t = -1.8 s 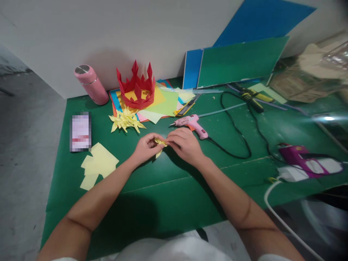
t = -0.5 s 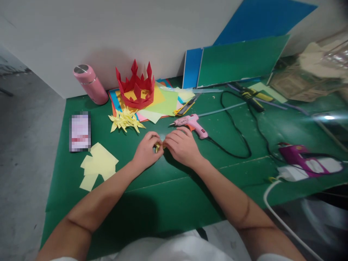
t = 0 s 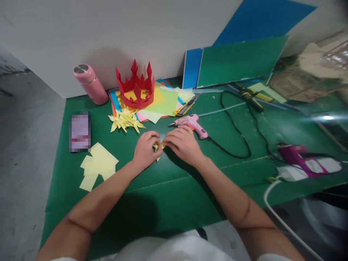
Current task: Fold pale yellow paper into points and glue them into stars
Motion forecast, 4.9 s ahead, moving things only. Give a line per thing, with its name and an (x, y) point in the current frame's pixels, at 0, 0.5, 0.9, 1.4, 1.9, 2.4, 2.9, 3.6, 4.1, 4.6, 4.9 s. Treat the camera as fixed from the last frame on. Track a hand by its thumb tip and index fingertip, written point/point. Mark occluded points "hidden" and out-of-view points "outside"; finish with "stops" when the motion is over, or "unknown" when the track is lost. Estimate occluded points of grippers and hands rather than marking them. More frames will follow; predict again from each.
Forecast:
left hand: (159, 145)/(160, 145) (140, 131)/(141, 128) (80, 130)/(78, 122) (160, 149)/(160, 148) (157, 149)/(157, 150) (158, 146)/(157, 148) (157, 148)/(156, 150) (158, 149)/(159, 150) (159, 149)/(157, 140) (161, 152)/(161, 143) (161, 149)/(159, 141)
right hand: (165, 141)/(165, 142) (166, 141)/(165, 143) (166, 141)/(165, 144) (164, 145)/(162, 146) (160, 147)/(160, 142) (160, 146)/(161, 144) (161, 147)/(162, 148) (164, 148)/(161, 150) (167, 143)/(165, 144) (165, 147)/(162, 148) (164, 146)/(161, 146)

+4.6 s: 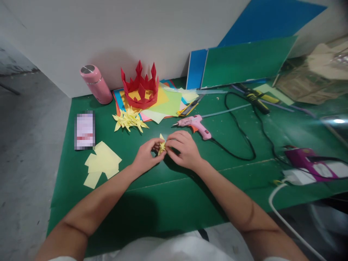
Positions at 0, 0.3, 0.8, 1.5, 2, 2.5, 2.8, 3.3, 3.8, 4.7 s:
pink hot glue gun: (193, 123) (193, 123) (193, 123) (193, 123) (193, 123) (192, 122) (192, 122) (191, 118) (182, 126) (180, 127)
pale yellow folded paper star: (162, 145) (162, 143) (163, 144) (161, 145) (159, 124) stops
pale yellow folded paper star: (140, 124) (140, 124) (140, 124) (140, 124) (141, 126) (144, 135) (146, 136) (152, 140) stops
left hand: (164, 152)/(164, 143) (164, 149)/(163, 141) (163, 150)/(165, 144) (156, 143)/(159, 138) (149, 136)/(146, 130) (143, 139)/(146, 132) (146, 139)/(147, 135) (151, 143)/(149, 140) (155, 144)/(154, 137) (155, 144)/(154, 138)
right hand: (168, 147)/(165, 148) (167, 146)/(165, 146) (165, 147)/(162, 149) (167, 144)/(167, 145) (183, 130)/(183, 115) (193, 130)/(199, 124) (189, 130)/(197, 125) (189, 127)/(198, 127) (177, 135)/(188, 134) (181, 133)/(188, 136)

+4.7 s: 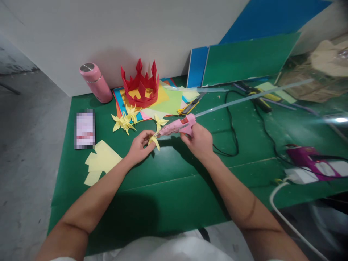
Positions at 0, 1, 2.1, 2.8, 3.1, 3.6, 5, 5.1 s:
pink hot glue gun: (181, 126) (184, 123) (192, 118) (192, 121) stops
pale yellow folded paper star: (154, 138) (153, 139) (154, 138) (157, 139) (159, 141) (159, 143) (156, 146) (156, 146)
left hand: (156, 142)/(155, 137) (155, 143)/(154, 137) (154, 141)/(152, 136) (158, 143)/(155, 137) (159, 143)/(158, 139) (159, 144)/(160, 141) (155, 149)/(161, 145) (155, 149)/(161, 146)
right hand: (181, 131)/(189, 135) (186, 129)/(194, 134) (199, 119)/(203, 119) (160, 151)/(168, 143) (165, 144)/(166, 144) (165, 143)/(164, 144) (161, 148)/(161, 148) (160, 148)/(161, 147)

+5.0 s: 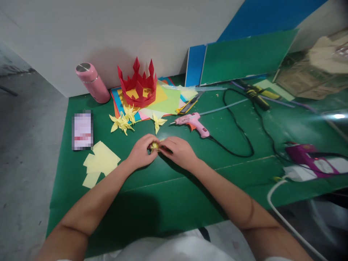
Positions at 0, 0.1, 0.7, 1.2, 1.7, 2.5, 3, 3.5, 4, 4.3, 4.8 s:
left hand: (153, 149)/(159, 145) (153, 149)/(159, 145) (153, 149)/(159, 145) (153, 142)/(156, 134) (158, 148)/(161, 141) (158, 145)/(157, 140) (159, 145)/(158, 141) (157, 144)/(155, 145) (156, 148)/(161, 141) (157, 147)/(160, 141) (157, 147)/(158, 143)
right hand: (159, 148)/(160, 148) (159, 148)/(160, 147) (160, 147)/(160, 148) (162, 142)/(163, 144) (162, 142)/(162, 144) (162, 144)/(161, 141) (163, 142)/(162, 143) (163, 142)/(162, 143) stops

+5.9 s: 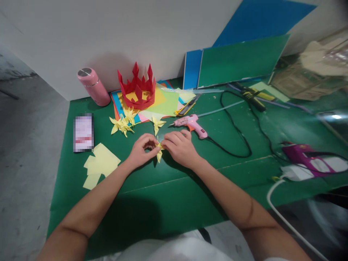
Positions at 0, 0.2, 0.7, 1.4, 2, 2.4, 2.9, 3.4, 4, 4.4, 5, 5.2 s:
pale yellow folded paper star: (159, 150) (159, 150) (160, 148) (159, 151) (159, 150) (160, 151) (156, 144) (152, 135) (153, 117) stops
pale yellow folded paper star: hidden hidden hidden hidden hidden hidden hidden hidden (130, 116) (133, 128) (156, 137) (158, 138)
left hand: (159, 147)/(158, 145) (159, 147)/(158, 142) (160, 151)/(157, 147) (161, 153)/(158, 150) (159, 152)/(157, 149) (160, 153)/(158, 150) (156, 146)/(153, 139) (155, 138)/(149, 133) (135, 118)/(130, 115) (136, 129)/(133, 127) (156, 140)/(153, 135) (161, 143)/(156, 135)
right hand: (164, 142)/(164, 145) (164, 143)/(164, 145) (165, 142)/(166, 144) (165, 143)/(165, 146) (165, 143)/(166, 144) (166, 142)/(166, 145) (191, 122)/(197, 117) (182, 128)/(180, 130) (191, 121)/(190, 127) (187, 127)/(195, 123) (186, 128)/(194, 124) (189, 124)/(197, 121)

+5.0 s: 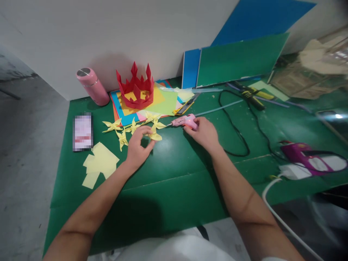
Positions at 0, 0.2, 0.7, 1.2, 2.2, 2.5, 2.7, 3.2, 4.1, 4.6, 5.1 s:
pink hot glue gun: (186, 121) (189, 117) (188, 114) (182, 123) (181, 124) (182, 124) (182, 123) (182, 125) (185, 122) stops
right hand: (185, 127)/(193, 123) (188, 123)/(196, 120) (184, 123)/(191, 126) (178, 130)/(185, 125) (179, 130)/(184, 124) (180, 129)/(185, 124) (181, 129)/(185, 124) (181, 130)/(183, 125) (184, 127)/(189, 128) (185, 126)/(190, 128) (180, 126)/(192, 118)

